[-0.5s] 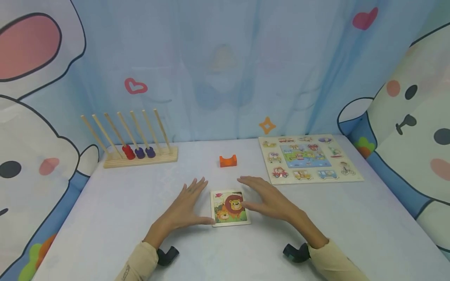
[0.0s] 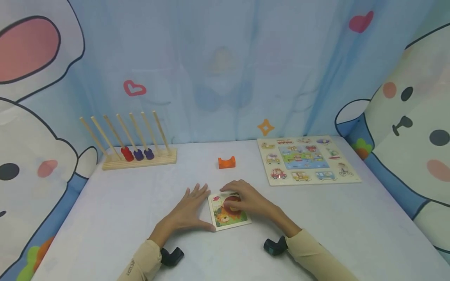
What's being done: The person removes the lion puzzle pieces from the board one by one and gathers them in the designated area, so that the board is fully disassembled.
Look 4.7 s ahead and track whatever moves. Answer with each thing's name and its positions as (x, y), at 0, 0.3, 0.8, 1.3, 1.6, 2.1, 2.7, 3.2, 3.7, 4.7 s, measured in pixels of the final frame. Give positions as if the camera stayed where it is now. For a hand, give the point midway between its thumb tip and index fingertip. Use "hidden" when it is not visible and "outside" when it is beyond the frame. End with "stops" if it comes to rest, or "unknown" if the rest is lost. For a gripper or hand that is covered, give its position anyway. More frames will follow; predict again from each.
cream puzzle piece with red logo: (217, 200) (217, 200) (217, 200) (217, 200) (220, 200) (221, 201) (221, 199) (221, 199) (221, 199) (227, 193)

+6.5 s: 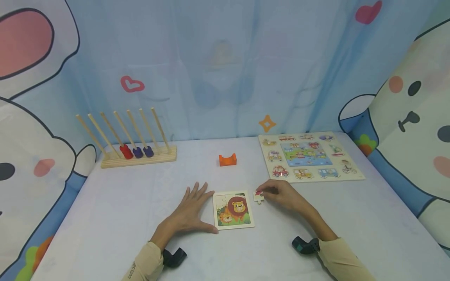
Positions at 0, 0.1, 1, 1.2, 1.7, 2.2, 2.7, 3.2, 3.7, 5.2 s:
right hand: (271, 192) (271, 192) (272, 190) (269, 189) (249, 192) (241, 197) (240, 198) (240, 199) (239, 199) (242, 194)

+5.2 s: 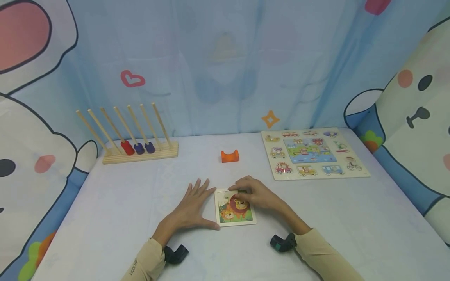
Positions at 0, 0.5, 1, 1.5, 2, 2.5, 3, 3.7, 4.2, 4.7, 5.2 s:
cream puzzle piece with brown mane: (233, 194) (234, 193) (253, 186) (267, 190) (275, 190) (277, 192) (276, 192) (276, 192) (279, 192) stops
right hand: (244, 192) (247, 187) (265, 179) (279, 183) (286, 184) (289, 187) (288, 186) (289, 186) (261, 185) (252, 197) (252, 199)

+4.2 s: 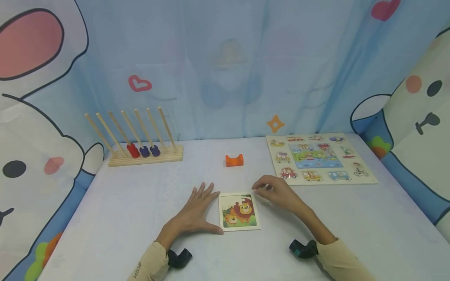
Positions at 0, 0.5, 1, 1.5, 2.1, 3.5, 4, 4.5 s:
right hand: (266, 190) (256, 202) (256, 203) (256, 203) (256, 203) (255, 198) (257, 194) (258, 191)

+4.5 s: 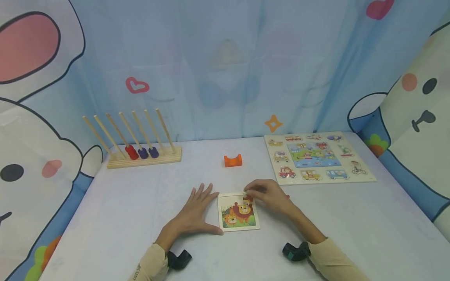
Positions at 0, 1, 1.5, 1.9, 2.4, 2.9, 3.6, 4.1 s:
brown and yellow lion puzzle piece: (248, 197) (295, 188) (296, 195) stops
right hand: (257, 191) (304, 180) (304, 187) stops

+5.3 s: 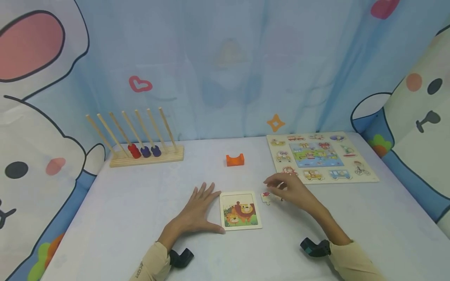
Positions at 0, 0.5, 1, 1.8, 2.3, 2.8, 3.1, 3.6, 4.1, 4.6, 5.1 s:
right hand: (277, 186) (248, 200) (245, 207) stops

